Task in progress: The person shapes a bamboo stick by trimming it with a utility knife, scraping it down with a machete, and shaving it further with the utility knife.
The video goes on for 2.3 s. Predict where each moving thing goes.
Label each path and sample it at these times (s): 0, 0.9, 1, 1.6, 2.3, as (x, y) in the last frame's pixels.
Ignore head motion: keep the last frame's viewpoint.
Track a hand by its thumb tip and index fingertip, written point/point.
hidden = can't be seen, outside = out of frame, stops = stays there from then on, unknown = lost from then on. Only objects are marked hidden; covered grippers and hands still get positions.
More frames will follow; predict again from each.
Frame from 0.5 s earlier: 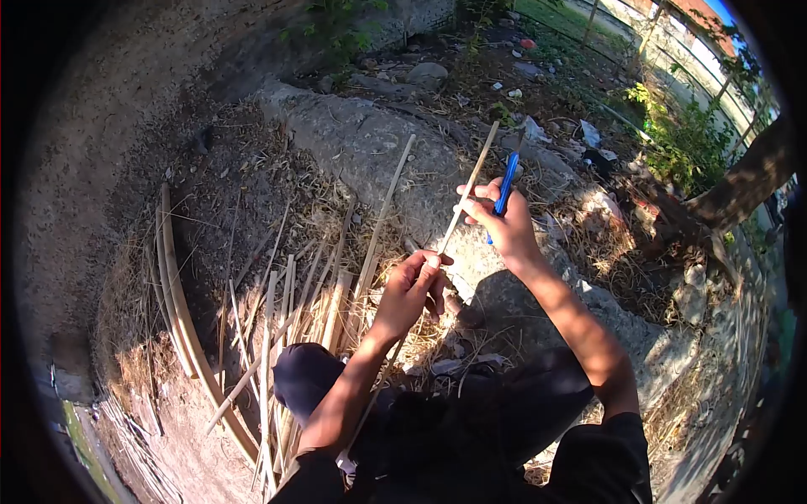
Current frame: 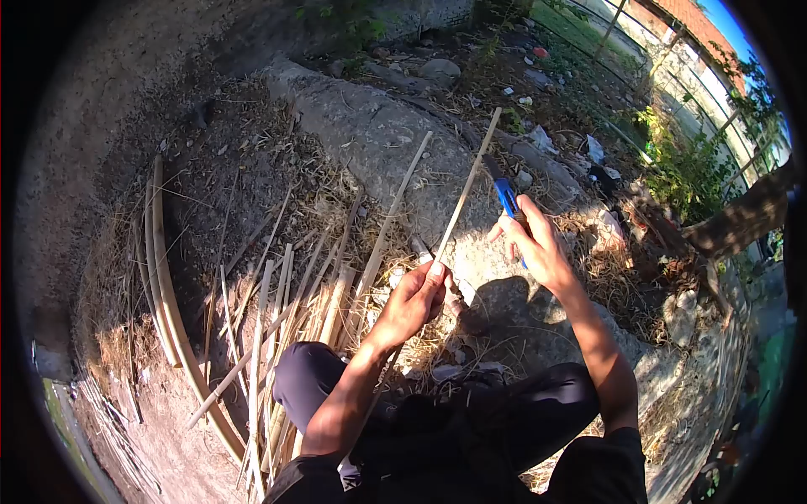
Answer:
thin bamboo stick: (440, 255) (402, 260) (406, 264) (425, 276) (425, 274)
blue utility knife: (507, 199) (431, 247) (435, 251) (461, 249) (478, 224)
left hand: (442, 266)/(447, 288) (403, 275)/(410, 290) (408, 281)/(412, 297) (430, 288)/(435, 301) (427, 289)/(435, 303)
right hand: (503, 220)/(506, 221) (435, 258)/(441, 245) (438, 262)/(443, 249) (466, 262)/(470, 236) (474, 234)/(483, 224)

